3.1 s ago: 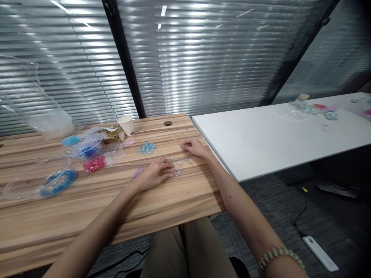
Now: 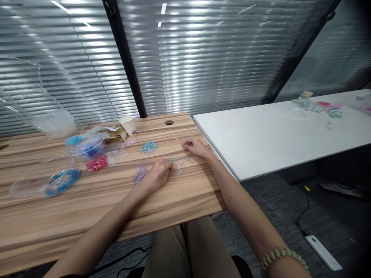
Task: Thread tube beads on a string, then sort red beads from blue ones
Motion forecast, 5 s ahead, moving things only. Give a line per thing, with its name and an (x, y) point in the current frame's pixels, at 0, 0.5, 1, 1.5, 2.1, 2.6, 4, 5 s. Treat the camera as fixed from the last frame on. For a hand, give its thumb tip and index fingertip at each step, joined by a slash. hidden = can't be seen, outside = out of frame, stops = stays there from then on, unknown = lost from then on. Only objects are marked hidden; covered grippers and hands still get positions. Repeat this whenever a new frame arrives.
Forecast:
left hand: (168, 167)/(173, 172) (170, 166)/(173, 168) (173, 158)/(168, 158) (165, 156)/(161, 153) (163, 158)/(160, 154) (164, 158)/(161, 155) (169, 160)/(166, 158) (171, 162)/(168, 159)
right hand: (185, 145)/(182, 146) (185, 146)/(181, 146) (183, 143)/(179, 142) (163, 154)/(159, 154) (160, 158)/(158, 158) (161, 154)/(162, 154) (184, 136)/(188, 135) (182, 143)/(179, 142)

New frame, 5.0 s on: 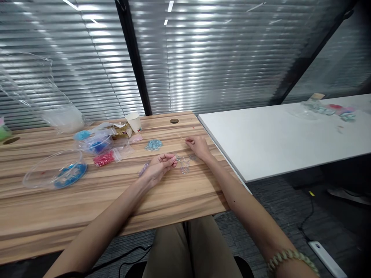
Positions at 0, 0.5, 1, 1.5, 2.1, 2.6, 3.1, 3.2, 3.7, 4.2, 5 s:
left hand: (177, 160)/(174, 157) (173, 154)/(169, 153) (173, 153)/(169, 153) (171, 153)/(166, 152) (173, 154)/(169, 153) (176, 156)/(171, 154) (172, 153)/(168, 151) stops
right hand: (187, 142)/(184, 140) (173, 151)/(172, 151) (170, 152)/(170, 154) (174, 148)/(173, 147) (183, 138)/(183, 139) (187, 142)/(184, 141) (170, 151)/(166, 150) (170, 151)/(167, 150) (173, 144)/(174, 145) (174, 145)/(176, 143) (174, 147)/(175, 142)

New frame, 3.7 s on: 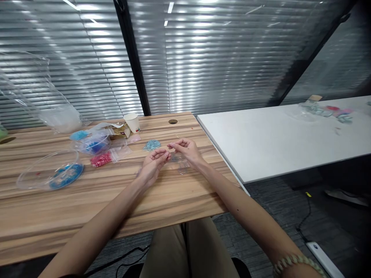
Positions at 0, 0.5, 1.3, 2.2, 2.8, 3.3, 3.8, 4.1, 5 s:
left hand: (170, 154)/(166, 151) (169, 154)/(165, 151) (169, 154)/(165, 149) (170, 155)/(165, 151) (168, 153)/(166, 150) (168, 153)/(165, 149) (164, 147)/(165, 147) (160, 145)/(165, 147) (168, 156)/(171, 151)
right hand: (171, 145)/(172, 146) (172, 145)/(174, 144) (172, 147)/(174, 143) (172, 148)/(174, 144) (168, 151)/(169, 148) (166, 152)/(167, 148) (192, 133)/(194, 131) (186, 143)/(185, 142) (185, 135)/(182, 141)

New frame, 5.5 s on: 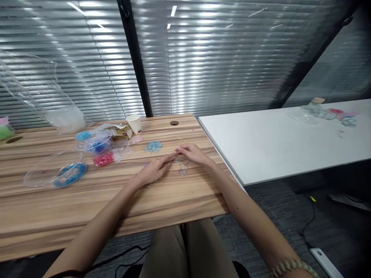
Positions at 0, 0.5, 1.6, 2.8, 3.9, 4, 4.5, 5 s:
left hand: (171, 165)/(179, 156) (167, 166)/(175, 154) (167, 163)/(174, 153) (162, 159)/(165, 146) (167, 165)/(175, 158) (168, 166)/(174, 158) (163, 169)/(169, 163) (163, 155)/(164, 161)
right hand: (177, 148)/(175, 155) (176, 149)/(173, 155) (174, 150)/(172, 157) (172, 149)/(170, 154) (176, 145)/(174, 155) (176, 146)/(175, 155) (175, 151)/(176, 157) (171, 160)/(172, 164)

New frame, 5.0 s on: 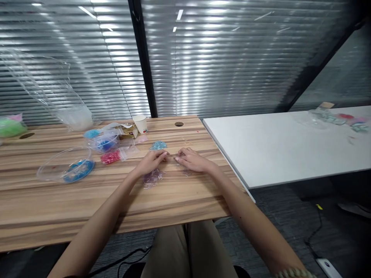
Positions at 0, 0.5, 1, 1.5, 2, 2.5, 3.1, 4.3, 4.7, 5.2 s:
left hand: (169, 153)/(170, 159) (167, 152)/(169, 158) (171, 159)/(170, 163) (177, 165)/(180, 166) (175, 165)/(180, 167) (173, 164)/(176, 166) (165, 158)/(165, 159) (164, 151)/(160, 151) (162, 151)/(160, 151) (157, 151)/(160, 150)
right hand: (177, 159)/(177, 163) (168, 164)/(166, 165) (180, 148)/(181, 160) (184, 152)/(184, 160) (182, 152)/(185, 160) (181, 150)/(185, 159) (179, 151)/(179, 158) (174, 157)/(182, 164) (174, 157)/(182, 164) (175, 150)/(175, 157)

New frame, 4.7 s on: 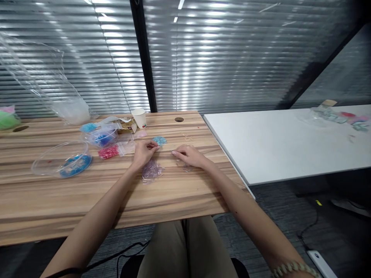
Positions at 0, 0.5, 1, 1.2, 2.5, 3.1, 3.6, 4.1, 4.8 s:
left hand: (161, 147)/(159, 147) (156, 147)/(159, 146) (161, 149)/(163, 149) (167, 152)/(170, 151) (177, 163)/(182, 160) (176, 163)/(178, 168) (180, 171)/(181, 167) (185, 170)/(187, 167) (182, 170)/(182, 168)
right hand: (173, 153)/(182, 160) (175, 146)/(174, 153) (169, 152)/(167, 150) (182, 141)/(180, 148) (185, 143)/(185, 150) (188, 161)/(183, 156) (187, 165)/(181, 157) stops

